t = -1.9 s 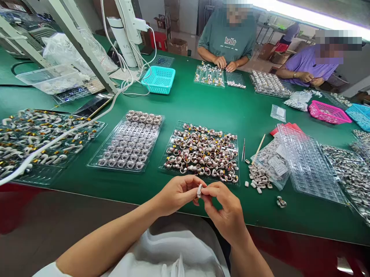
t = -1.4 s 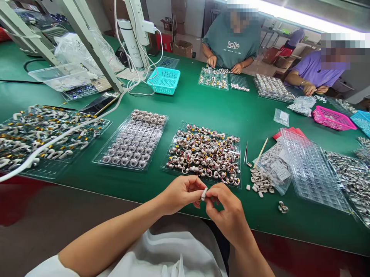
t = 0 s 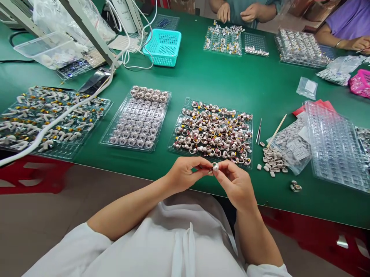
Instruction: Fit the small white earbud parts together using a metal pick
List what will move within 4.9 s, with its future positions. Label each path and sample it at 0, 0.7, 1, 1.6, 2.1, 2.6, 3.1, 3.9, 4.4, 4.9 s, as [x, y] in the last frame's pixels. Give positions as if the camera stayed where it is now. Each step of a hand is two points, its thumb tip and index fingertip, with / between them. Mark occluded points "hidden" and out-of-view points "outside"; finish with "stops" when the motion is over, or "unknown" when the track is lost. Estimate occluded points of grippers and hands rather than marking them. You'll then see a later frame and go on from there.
white ear-clip earbud: [214, 168] [213, 165] [213, 166] [212, 166] [210, 168] [210, 168] [208, 168] [207, 172] [207, 175] [218, 163]
left hand: [211, 171]/[213, 169] [213, 171]/[210, 167] [211, 171]/[211, 167] [209, 171]/[211, 169] [208, 173]/[209, 170] [208, 174]/[208, 172] [207, 172]/[206, 168] [206, 167]/[209, 168] [211, 177]/[210, 176] [221, 164]/[221, 162]
right hand: [215, 170]/[213, 171] [217, 172]/[213, 170] [217, 170]/[214, 169] [215, 170]/[213, 172] [214, 171]/[211, 173] [212, 172]/[212, 175] [213, 176]/[207, 174] [212, 181]/[206, 178] [212, 187]/[203, 180] [265, 135]/[266, 132]

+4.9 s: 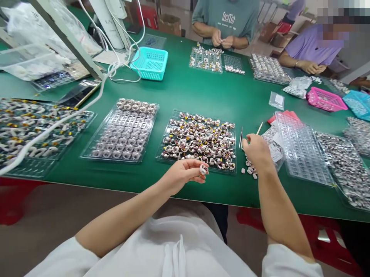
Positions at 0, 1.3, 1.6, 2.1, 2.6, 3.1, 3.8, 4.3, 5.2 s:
white ear-clip earbud: [204, 169] [197, 174] [199, 175] [199, 175] [198, 175] [197, 176] [197, 179] [199, 182] [200, 185]
metal tweezers: [240, 138] hidden [231, 186] [227, 177] [226, 178] [227, 185] [226, 184] [225, 182] [232, 187]
left hand: [206, 171]/[207, 169] [200, 173]/[201, 169] [198, 174]/[201, 170] [196, 174]/[202, 169] [196, 174]/[202, 170] [196, 175]/[201, 170] [198, 177]/[201, 172] [203, 180]/[205, 178] [202, 182]/[204, 179]

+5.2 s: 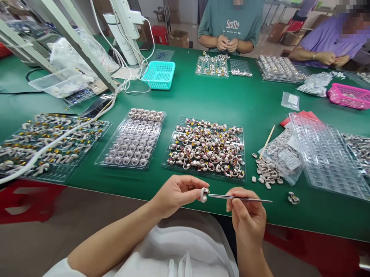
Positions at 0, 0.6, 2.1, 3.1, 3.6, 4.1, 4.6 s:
metal tweezers: [239, 199] [238, 197] [237, 196] [262, 200] [226, 199] [223, 193] [223, 191]
right hand: [234, 199]/[235, 195] [231, 197]/[232, 192] [229, 197]/[230, 191] [247, 196]/[239, 195] [211, 195]/[211, 192] [213, 194]/[213, 195] [214, 195]/[213, 196]

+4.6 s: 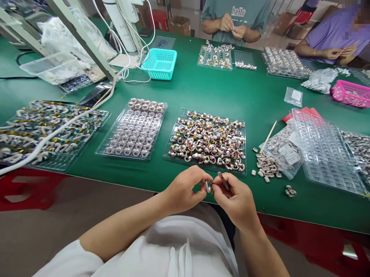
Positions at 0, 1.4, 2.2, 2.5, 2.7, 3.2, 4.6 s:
white ear-clip earbud: [208, 186] [206, 185] [208, 185] [207, 183] [206, 183] [208, 178] [208, 184]
metal tweezers: [224, 182] [221, 187] [223, 190] [224, 190] [223, 192] [226, 182] [223, 195]
left hand: [205, 185]/[212, 183] [205, 183]/[211, 180] [209, 184]/[213, 182] [209, 182]/[213, 180] [209, 183]/[212, 179] [207, 178]/[213, 172] [212, 186]/[213, 183]
right hand: [215, 186]/[214, 187] [211, 188]/[210, 187] [213, 190]/[209, 187] [213, 188]/[208, 184] [211, 188]/[206, 184] [213, 181]/[210, 177] [214, 190]/[210, 188]

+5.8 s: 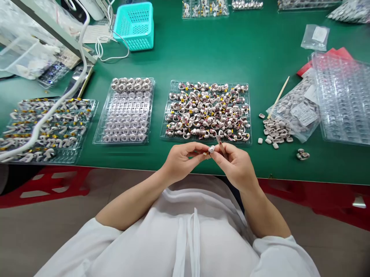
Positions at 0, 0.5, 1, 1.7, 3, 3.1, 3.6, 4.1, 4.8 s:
white ear-clip earbud: [211, 151] [210, 150] [209, 152] [204, 159] [203, 153] [204, 154] [205, 153] [204, 153] [204, 157]
metal tweezers: [222, 148] [222, 152] [221, 168] [210, 178] [257, 167] [249, 168] [240, 160] [240, 160] [240, 167]
left hand: [210, 156]/[211, 151] [208, 154]/[208, 151] [208, 158]/[207, 153] [203, 159]/[207, 159] [203, 152]/[206, 150] [203, 152]/[206, 149] [203, 152]/[207, 149] [204, 151]/[207, 147] [207, 154]/[209, 153]
right hand: [213, 153]/[211, 154] [214, 154]/[210, 157] [212, 163]/[208, 159] [210, 169]/[200, 163] [245, 166]/[240, 160] [237, 166]/[234, 159] [230, 160]/[226, 154] [229, 160]/[226, 155] [229, 168]/[225, 164]

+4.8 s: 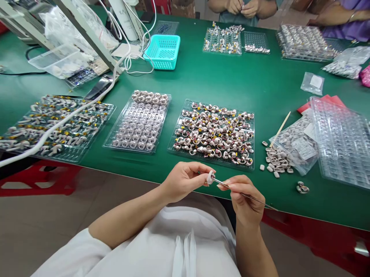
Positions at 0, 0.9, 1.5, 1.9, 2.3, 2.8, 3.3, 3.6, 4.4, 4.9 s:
white ear-clip earbud: [210, 178] [213, 182] [216, 179] [218, 179] [217, 181] [215, 182] [214, 176] [212, 169] [213, 169] [212, 174]
metal tweezers: [245, 195] [252, 192] [233, 180] [234, 176] [236, 178] [233, 176] [229, 173] [230, 181] [229, 173] [229, 171]
left hand: [214, 176]/[215, 175] [213, 180]/[215, 183] [218, 180]/[221, 176] [218, 180]/[226, 174] [218, 182]/[226, 179] [216, 183]/[224, 180] [217, 177]/[220, 172] [217, 168]/[216, 168] [215, 168]/[217, 161] [216, 173]/[217, 167]
right hand: [234, 193]/[231, 189] [249, 190]/[240, 190] [217, 181]/[221, 178] [220, 176]/[221, 179] [219, 179]/[222, 181] [216, 179]/[221, 180] [218, 180]/[219, 178] [213, 185]/[219, 179] [216, 173]/[213, 174] [216, 175]/[217, 177]

